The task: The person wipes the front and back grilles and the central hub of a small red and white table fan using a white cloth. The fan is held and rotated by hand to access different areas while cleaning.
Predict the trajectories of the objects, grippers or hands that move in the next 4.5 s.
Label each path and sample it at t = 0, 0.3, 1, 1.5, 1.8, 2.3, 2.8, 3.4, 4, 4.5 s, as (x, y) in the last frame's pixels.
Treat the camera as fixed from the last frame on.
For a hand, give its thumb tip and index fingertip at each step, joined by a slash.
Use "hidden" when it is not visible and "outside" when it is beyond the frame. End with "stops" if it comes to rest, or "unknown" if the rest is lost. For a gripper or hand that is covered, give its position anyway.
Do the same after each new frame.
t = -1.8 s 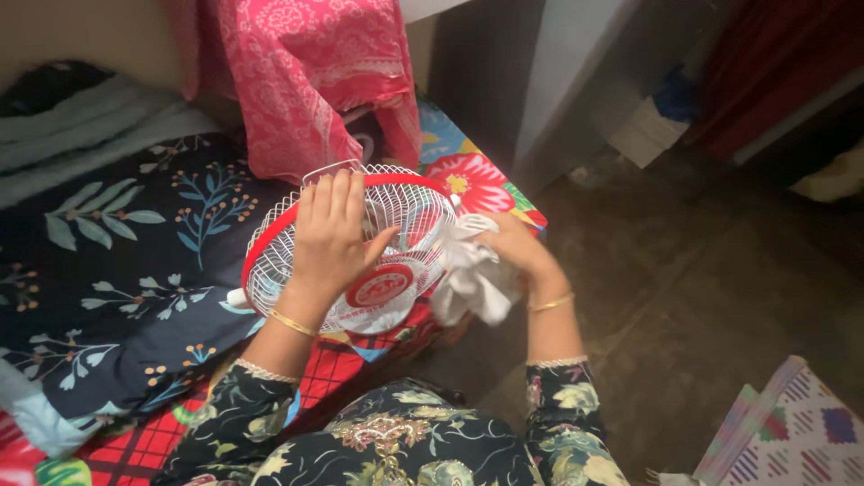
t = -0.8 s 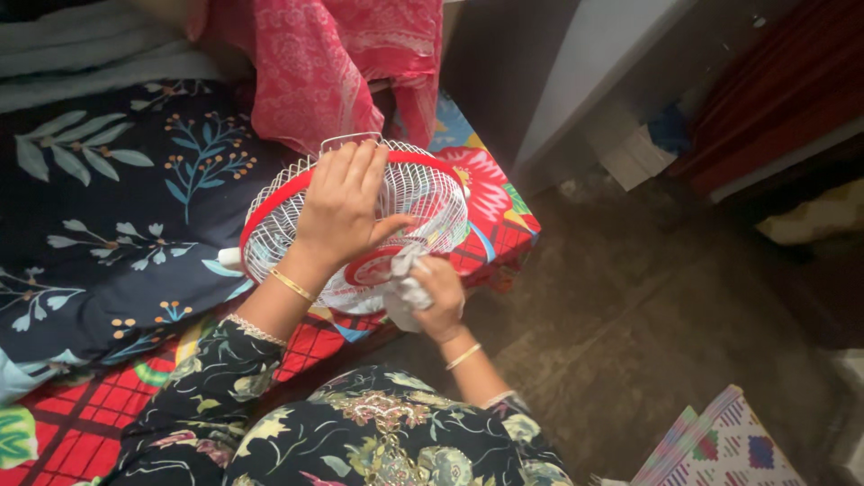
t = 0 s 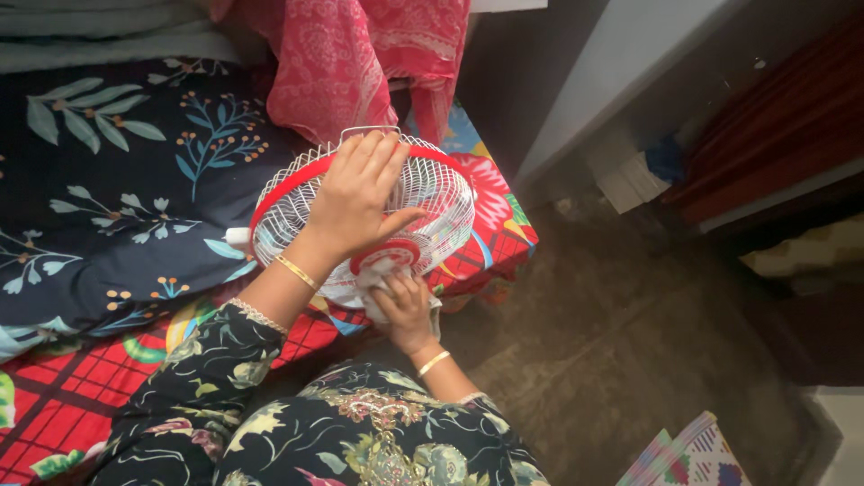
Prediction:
red and white table fan: (365, 216) (365, 219) (368, 214) (371, 214) (373, 216) (367, 211) (370, 217) (371, 211) (370, 205) (388, 203)
white cloth with red trim: (389, 290) (446, 205) (430, 273) (447, 236) (421, 289) (469, 223) (425, 313) (383, 282) (346, 216) (299, 246)
left hand: (427, 214)/(401, 143) (421, 211)/(405, 146) (422, 216)/(403, 142) (421, 215)/(403, 146) (416, 222)/(417, 173) (416, 247)/(431, 209) (412, 259)/(425, 223) (281, 199)/(287, 166) (246, 180)/(283, 171) (196, 204)/(258, 218)
right hand: (370, 299)/(376, 284) (432, 205)/(468, 165) (421, 261)/(434, 247) (414, 244)/(460, 222) (414, 289)/(430, 268) (447, 224)/(478, 202) (452, 288)/(457, 271) (366, 310)/(368, 285) (329, 255)/(336, 216) (325, 279)/(324, 277)

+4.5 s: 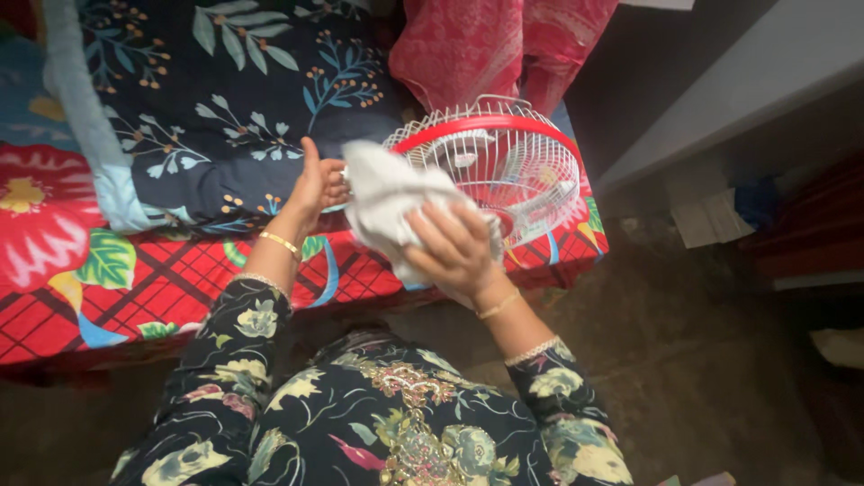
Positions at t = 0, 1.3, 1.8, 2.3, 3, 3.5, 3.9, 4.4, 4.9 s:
red and white table fan: (479, 182) (497, 191) (469, 191) (490, 182) (482, 184) (496, 179) (495, 178) (494, 181) (491, 186)
white cloth with red trim: (398, 205) (455, 283) (578, 186) (546, 210) (521, 141) (551, 84) (511, 111) (532, 105) (577, 178)
left hand: (304, 138)/(351, 165) (442, 148)/(438, 118) (468, 165)/(453, 113) (470, 162)/(452, 103) (479, 183)/(458, 105) (480, 183)/(455, 99) (480, 189)/(461, 107) (475, 191)/(459, 107) (467, 182)/(451, 103)
right hand: (412, 244)/(415, 242) (468, 299)/(465, 280) (531, 191)/(587, 161) (583, 159)/(603, 134) (488, 79)/(504, 41) (564, 63)/(561, 49) (492, 87)/(484, 82) (534, 97)/(522, 85) (615, 116)/(619, 96)

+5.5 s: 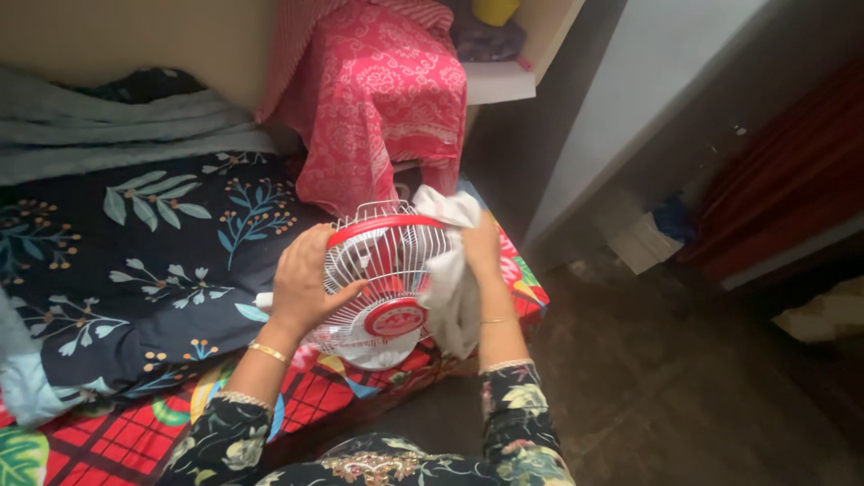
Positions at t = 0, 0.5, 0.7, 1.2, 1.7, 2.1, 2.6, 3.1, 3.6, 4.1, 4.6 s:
red and white table fan: (385, 281) (372, 293) (367, 301) (390, 280) (374, 306) (385, 281) (370, 289) (374, 285) (393, 284) (372, 292) (387, 278)
white cloth with red trim: (451, 263) (436, 253) (416, 251) (463, 292) (413, 257) (452, 285) (428, 245) (432, 259) (468, 307) (416, 245) (400, 332)
left hand: (366, 282)/(329, 225) (365, 282)/(331, 228) (365, 279)/(329, 226) (374, 285)/(335, 228) (367, 284)/(339, 230) (380, 296)/(337, 224) (374, 295)/(336, 230) (378, 299)/(336, 229) (372, 300)/(330, 231) (368, 301)/(325, 233) (361, 306)/(324, 233)
right hand: (463, 228)/(463, 204) (390, 226)/(402, 208) (356, 250)/(353, 219) (484, 247)/(484, 229) (352, 256)/(358, 230) (480, 241)/(480, 226) (380, 236)/(389, 215) (440, 202)/(440, 190) (490, 271)/(493, 251) (402, 213)/(435, 184) (398, 338)/(399, 331)

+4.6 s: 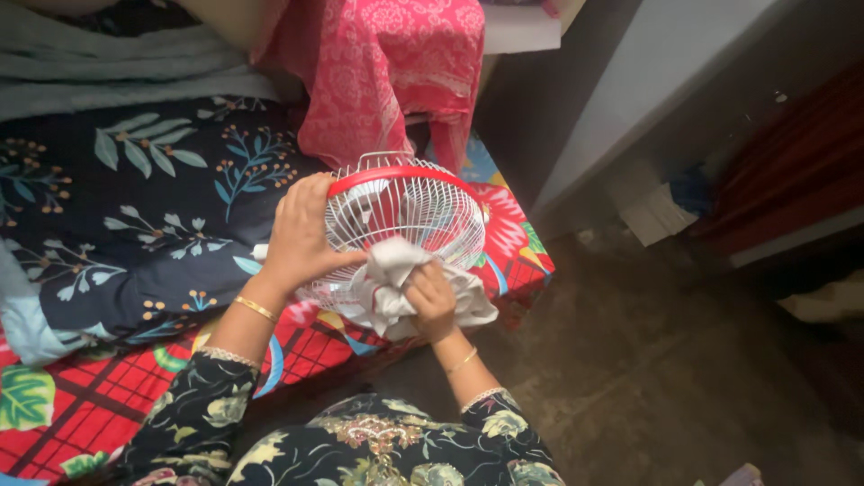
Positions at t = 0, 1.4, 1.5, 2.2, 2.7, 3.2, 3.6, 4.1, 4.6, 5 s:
red and white table fan: (396, 229) (388, 245) (389, 236) (383, 239) (385, 242) (383, 240) (388, 234) (387, 227) (393, 227) (405, 214)
white cloth with red trim: (405, 286) (356, 206) (340, 230) (373, 317) (460, 318) (434, 233) (459, 261) (430, 319) (427, 338) (445, 348)
left hand: (367, 258)/(331, 177) (268, 198)/(325, 174) (225, 187)/(284, 153) (360, 249)/(347, 175) (406, 266)/(410, 196) (404, 248)/(403, 180) (403, 251)/(403, 174) (395, 234)/(387, 163) (399, 241)/(391, 168) (417, 233)/(403, 163)
right hand: (403, 292)/(404, 284) (347, 187)/(383, 141) (326, 203)/(353, 151) (343, 327)/(331, 314) (475, 296)/(475, 294) (401, 192)/(427, 165) (477, 229)/(485, 222) (456, 306)/(449, 309) (418, 322)/(421, 311) (426, 270)/(424, 257)

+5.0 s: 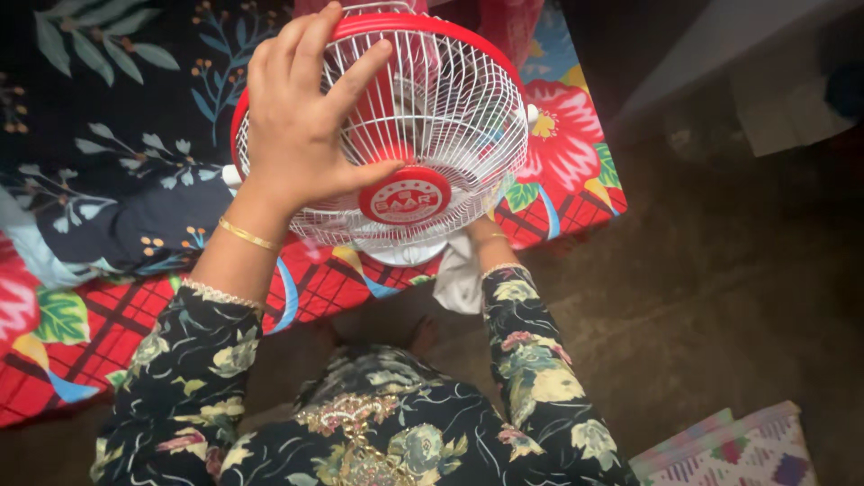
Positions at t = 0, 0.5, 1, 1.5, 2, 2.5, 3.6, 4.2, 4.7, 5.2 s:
red and white table fan: (385, 135) (382, 137) (358, 163) (352, 165) (353, 138) (368, 156) (379, 162) (405, 130) (401, 152) (429, 105)
white cloth with red trim: (459, 274) (456, 255) (429, 273) (387, 287) (366, 262) (396, 277) (438, 300) (452, 282) (431, 280) (459, 282)
left hand: (404, 163)/(379, 53) (393, 169)/(380, 57) (385, 172)/(375, 63) (402, 185)/(394, 74) (414, 197)/(402, 84) (406, 199)/(409, 98) (397, 206)/(417, 113) (421, 192)/(423, 113) (416, 201)/(418, 122) (425, 187)/(425, 114)
right hand: (443, 186)/(443, 169) (426, 231)/(427, 219) (409, 295)/(409, 282) (372, 289)/(353, 266) (327, 230)/(313, 206) (386, 283)/(373, 269) (447, 264)/(453, 245) (445, 195)/(446, 178) (418, 254)/(421, 237) (456, 191)/(464, 172)

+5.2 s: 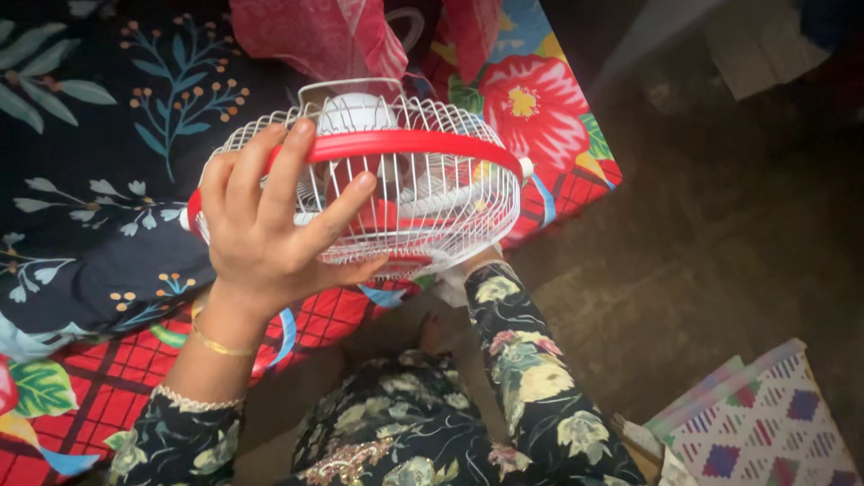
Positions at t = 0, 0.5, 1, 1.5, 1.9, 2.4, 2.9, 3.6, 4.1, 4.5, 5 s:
red and white table fan: (362, 186) (341, 231) (324, 277) (210, 346) (210, 346) (265, 280) (251, 287) (272, 273) (253, 275) (276, 272) (239, 262)
white cloth with red trim: (452, 286) (458, 280) (403, 294) (311, 441) outside (99, 229) (119, 205) (112, 250) (191, 325) (219, 261) (309, 288)
left hand: (386, 245)/(369, 174) (371, 260)/(349, 183) (362, 273)/(347, 201) (314, 403)/(282, 331) (80, 179)/outside (181, 158)/(132, 109) (177, 105)/(147, 62) (161, 207)/(102, 184) (205, 264)/(201, 249) (293, 212)/(192, 112) (344, 302)/(359, 291)
right hand: (438, 191)/(445, 169) (416, 264)/(419, 237) (416, 303)/(408, 294) (274, 443)/(246, 398) (329, 93)/(308, 72) (365, 76)/(350, 72) (358, 80)/(347, 64) (377, 73)/(365, 68) (366, 72)/(357, 72) (376, 87)/(362, 66) (368, 74)/(356, 67)

